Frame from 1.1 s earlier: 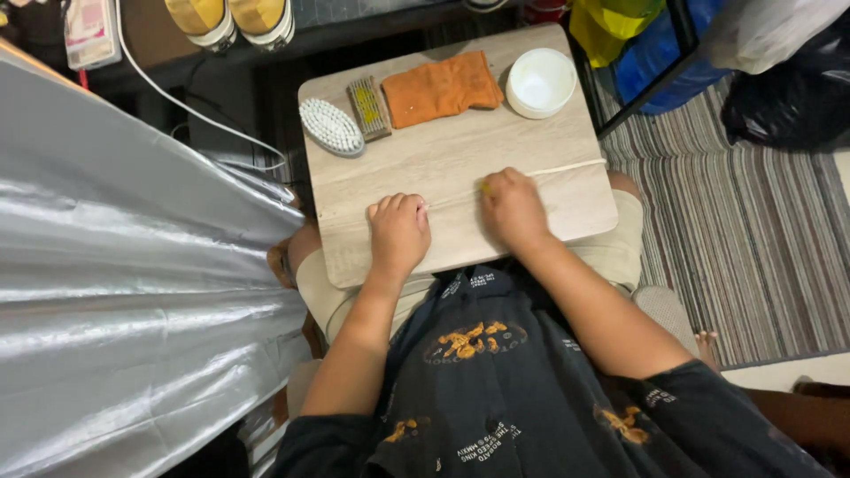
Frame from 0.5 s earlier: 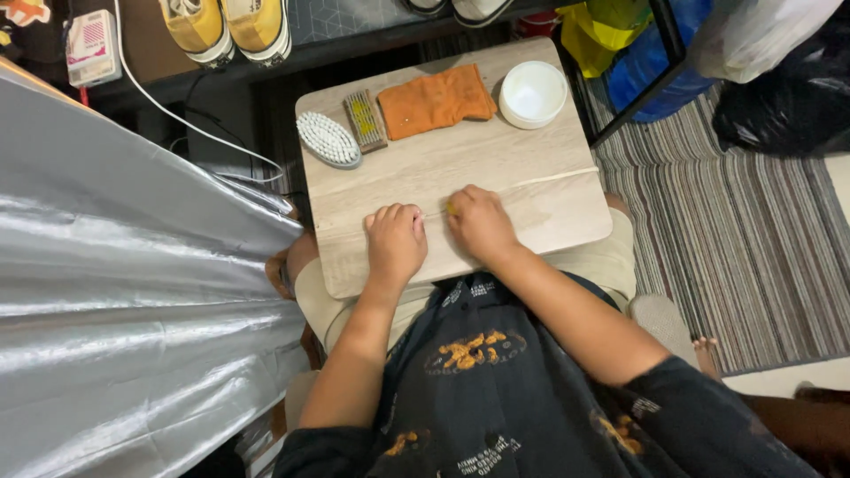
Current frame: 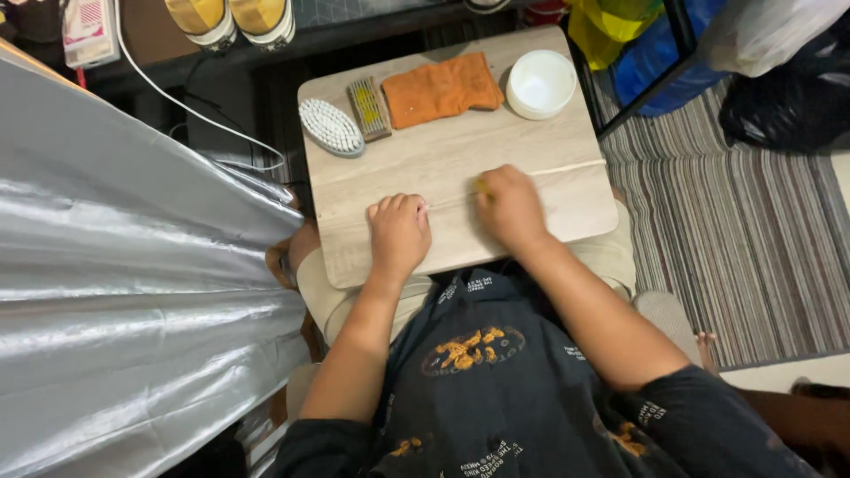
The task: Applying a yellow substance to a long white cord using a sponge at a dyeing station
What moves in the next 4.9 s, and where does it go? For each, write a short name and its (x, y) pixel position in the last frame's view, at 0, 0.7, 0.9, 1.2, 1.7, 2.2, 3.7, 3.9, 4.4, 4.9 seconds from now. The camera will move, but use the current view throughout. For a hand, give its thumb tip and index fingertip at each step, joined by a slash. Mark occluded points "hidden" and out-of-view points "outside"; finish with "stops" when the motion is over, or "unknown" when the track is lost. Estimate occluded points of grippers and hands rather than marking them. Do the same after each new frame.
small yellow sponge: (482, 187) (504, 179) (465, 193) (522, 178) (468, 197) (527, 180) (553, 166) (481, 180) (514, 173) (433, 207)
right hand: (480, 195)/(478, 186) (498, 185)/(497, 177) (463, 202)/(462, 195) (519, 187)/(520, 178) (464, 207)/(468, 198) (520, 187)/(525, 179) (546, 172)/(555, 168) (479, 187)/(479, 178) (509, 181)/(514, 176) (431, 212)/(432, 207)

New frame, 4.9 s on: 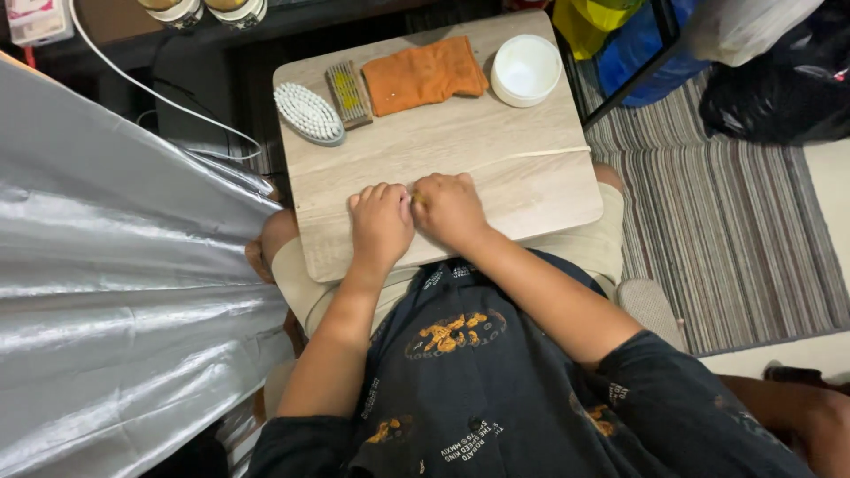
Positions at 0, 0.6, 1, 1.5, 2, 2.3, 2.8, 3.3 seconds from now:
small yellow sponge: (418, 198) (446, 175) (466, 174) (417, 192) (516, 154) (442, 181) (517, 154) (461, 175)
right hand: (416, 203)/(417, 198) (443, 183)/(441, 178) (460, 179)/(462, 173) (415, 201)/(413, 195) (513, 164)/(515, 155) (438, 189)/(436, 183) (515, 164)/(520, 156) (457, 184)/(459, 175)

